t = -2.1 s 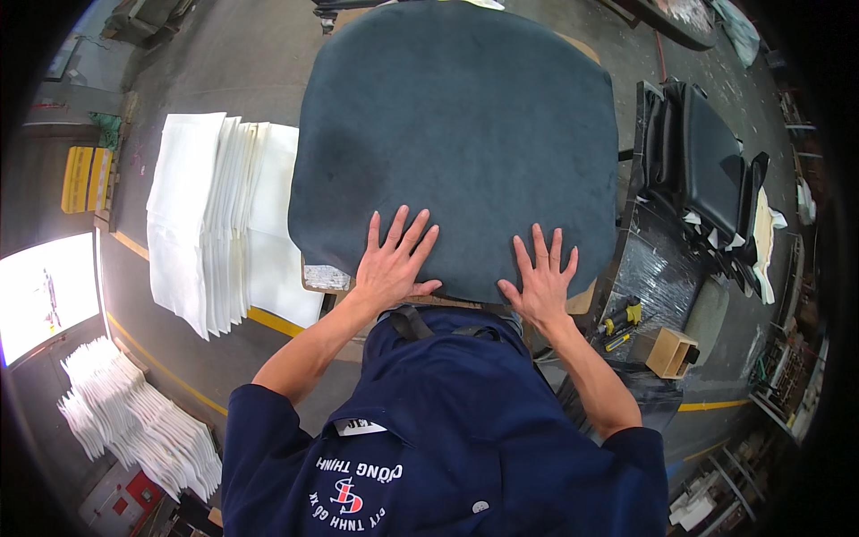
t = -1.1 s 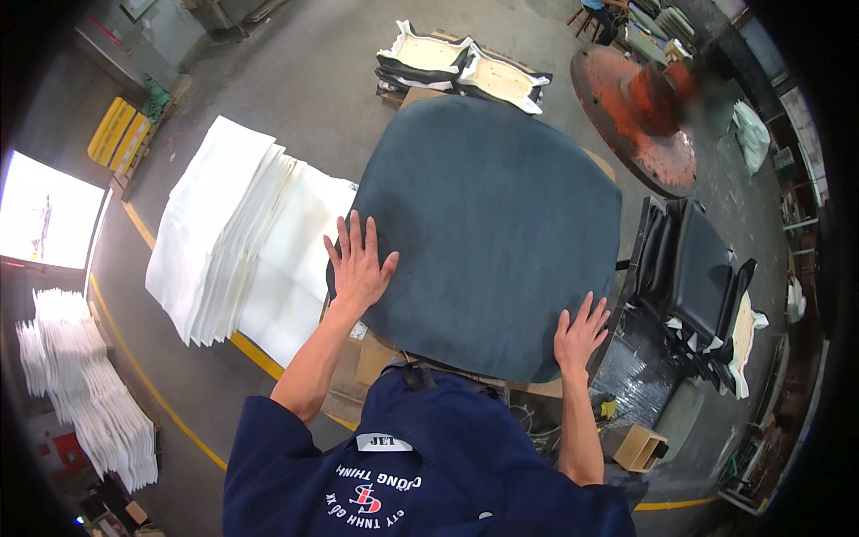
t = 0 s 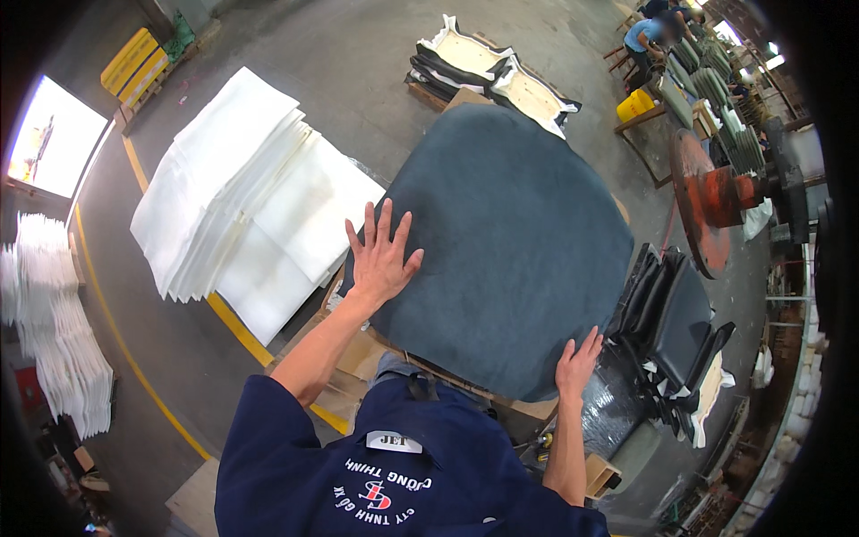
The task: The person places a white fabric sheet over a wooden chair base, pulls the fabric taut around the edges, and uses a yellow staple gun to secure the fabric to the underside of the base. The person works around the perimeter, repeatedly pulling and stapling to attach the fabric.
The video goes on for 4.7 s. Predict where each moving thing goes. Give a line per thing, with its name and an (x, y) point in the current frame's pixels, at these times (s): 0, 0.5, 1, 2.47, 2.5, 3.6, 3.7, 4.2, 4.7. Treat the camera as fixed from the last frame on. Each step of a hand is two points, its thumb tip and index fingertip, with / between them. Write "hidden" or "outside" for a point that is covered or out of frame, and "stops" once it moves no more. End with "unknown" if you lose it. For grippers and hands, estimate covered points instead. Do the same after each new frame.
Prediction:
plywood seat base with white foam padding: (266, 279) (266, 279) (266, 279) (261, 288) (261, 289) (257, 287) (258, 287) (251, 288) (233, 298)
left hand: (417, 252)/(406, 213) (332, 314)/(322, 291) (264, 425)/(264, 416) (264, 373)/(254, 373) (263, 372)/(254, 372) (262, 367)/(252, 367) (263, 367)/(252, 367) (264, 367)/(253, 365) (266, 420)/(265, 417)
right hand: (572, 343)/(597, 329) (512, 351)/(534, 315) (337, 415)/(325, 398) (311, 293)/(308, 295) (309, 293)/(306, 295) (289, 288)/(286, 291) (288, 288)/(285, 290) (283, 284)/(279, 285) (286, 316)/(287, 317)

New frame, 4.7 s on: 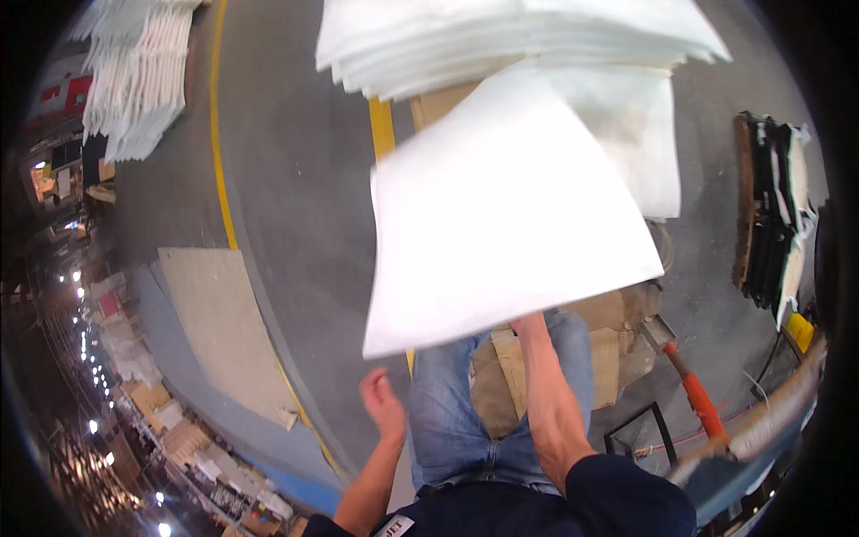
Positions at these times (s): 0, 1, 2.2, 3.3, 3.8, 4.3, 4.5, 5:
plywood seat base with white foam padding: (503, 215) (470, 470) (739, 488) (735, 464) (732, 461) (740, 482) (740, 482) (728, 482)
left hand: (382, 380)/(381, 371) (263, 445)/(301, 405) unknown
right hand: (521, 268)/(509, 257) (718, 519)/(733, 486) (696, 523)/(703, 508) (688, 525)/(689, 523) (688, 524)/(688, 522) (685, 527)/(687, 524) outside outside/(622, 533)

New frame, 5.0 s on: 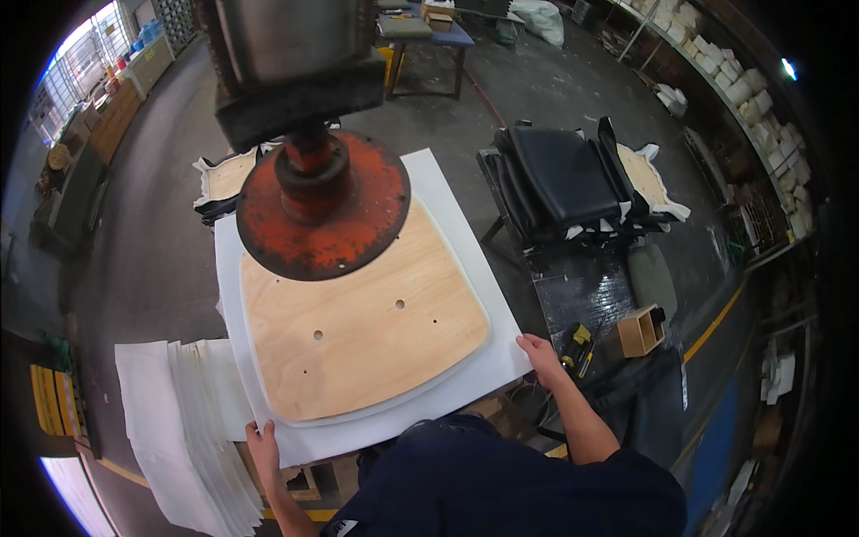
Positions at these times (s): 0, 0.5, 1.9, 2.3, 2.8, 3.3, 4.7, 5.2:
plywood seat base with white foam padding: (357, 301) (344, 304) (338, 310) (344, 307) (342, 303) (339, 303) (338, 317) (349, 304)
left hand: (268, 423)/(257, 420) (269, 417)/(267, 410) (239, 356)/(232, 353) (254, 336)/(247, 338) (253, 335)/(245, 337) (247, 338)/(235, 336) (242, 438)/(214, 430) (269, 328)/(243, 322)
right hand: (517, 338)/(511, 342) (511, 334)/(507, 335) (471, 240)/(477, 226) (468, 241)/(471, 236) (466, 237)/(466, 232) (473, 240)/(472, 229) (539, 301)/(543, 284) (453, 231)/(464, 215)

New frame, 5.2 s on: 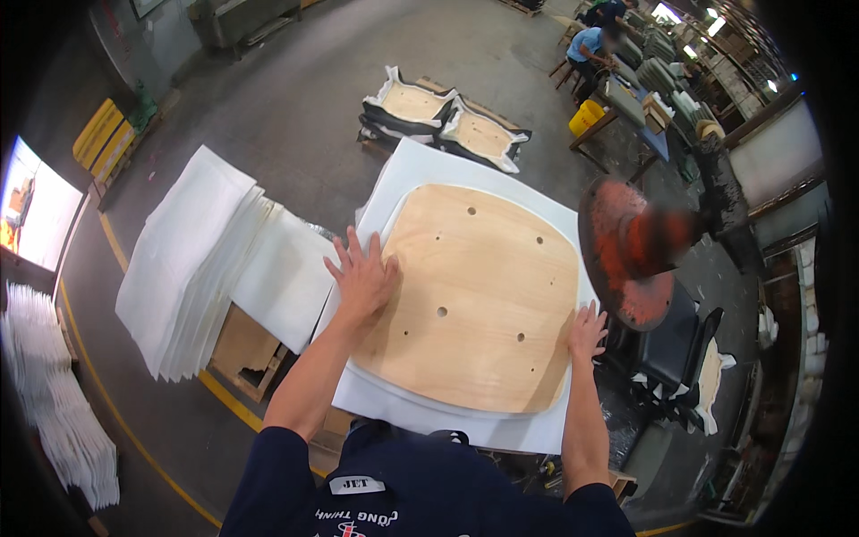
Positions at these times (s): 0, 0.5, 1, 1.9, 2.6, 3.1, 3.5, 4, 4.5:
left hand: (394, 259)/(371, 233) (392, 243)/(371, 217) (397, 245)/(380, 221) (399, 240)/(380, 217) (400, 241)/(379, 217) (399, 240)/(376, 215) (398, 249)/(388, 220) (397, 254)/(392, 227) (399, 254)/(394, 227)
right hand: (581, 307)/(593, 301) (571, 304)/(581, 294) (572, 303)/(581, 293) (573, 304)/(581, 292) (574, 302)/(582, 289) (573, 303)/(582, 290) (563, 311)/(577, 295) (555, 313)/(570, 294) (555, 314)/(570, 296)

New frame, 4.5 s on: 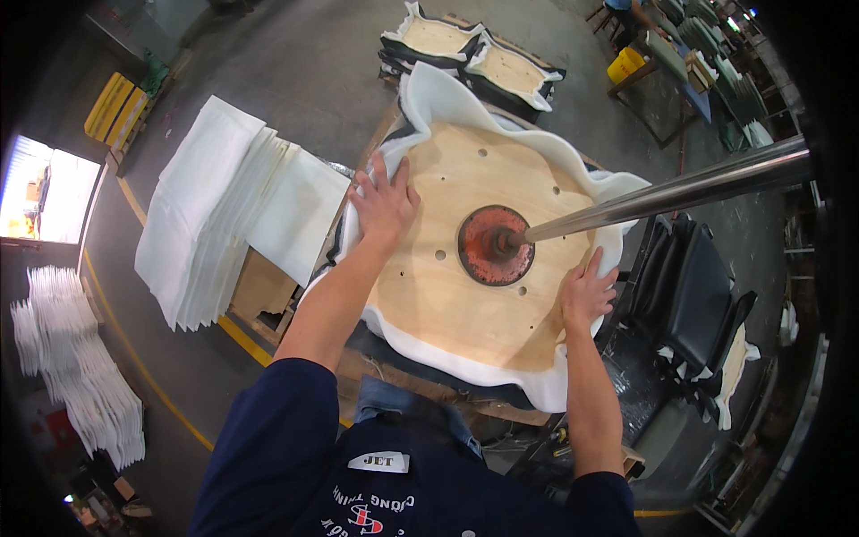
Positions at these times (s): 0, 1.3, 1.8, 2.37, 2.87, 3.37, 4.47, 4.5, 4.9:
plywood seat base with white foam padding: (481, 246) (486, 246) (486, 246) (482, 264) (500, 261) (488, 258) (480, 255) (479, 256) (489, 263)
dark grey upholstery cover: (429, 373) (384, 380) (428, 415) (490, 429) (525, 429) (540, 421) (567, 374) (567, 373) (572, 391)
square wooden turntable: (476, 268) (476, 268) (476, 268) (479, 281) (500, 277) (482, 279) (480, 278) (479, 277) (483, 285)
left hand: (406, 190)/(401, 161) (521, 402)/(523, 414) (514, 372)/(514, 395) (500, 390)/(493, 417) (502, 389)/(496, 413) (293, 369)/(299, 372) (429, 385)/(423, 406) (431, 385)/(424, 407) (436, 405)/(425, 427)
right hand: (582, 271)/(600, 251) (560, 376)/(549, 389) (536, 367)/(529, 371) (534, 399)/(525, 416) (534, 406)/(531, 433) (585, 387)/(569, 406) (440, 404)/(435, 422) (442, 404)/(436, 422) (460, 426)/(458, 433)

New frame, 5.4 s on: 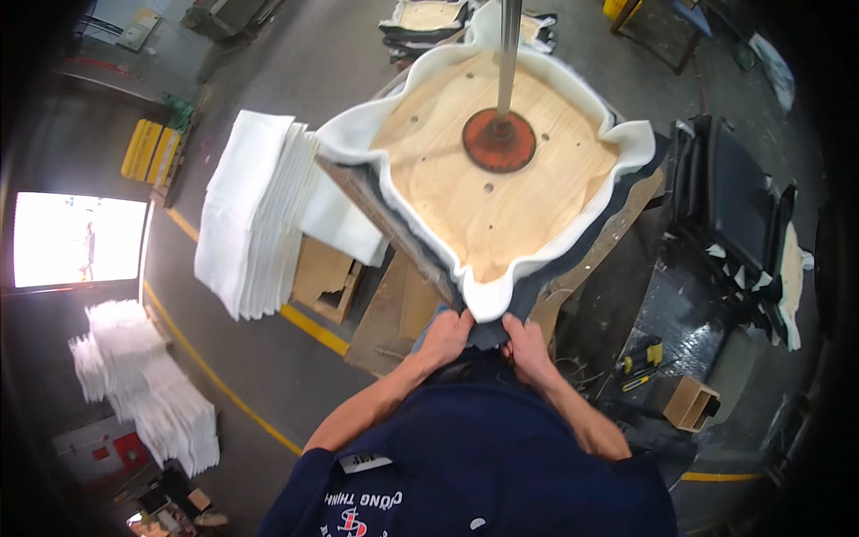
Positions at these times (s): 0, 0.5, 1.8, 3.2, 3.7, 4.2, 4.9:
dark grey upholstery cover: (584, 244) (634, 219) (620, 117) (400, 50) (359, 104) (358, 105) (369, 93)
left hand: (473, 306)/(461, 331) (346, 263)/(357, 268) (492, 294)/(494, 295) (350, 262)/(354, 257) (462, 300)/(469, 316) (492, 294)/(491, 289) (461, 300)/(466, 305)
right hand: (506, 313)/(500, 336) (629, 314)/(616, 315) (514, 292)/(511, 318) (633, 295)/(616, 300) (477, 296)/(465, 303) (495, 293)/(486, 308) (494, 286)/(484, 302)

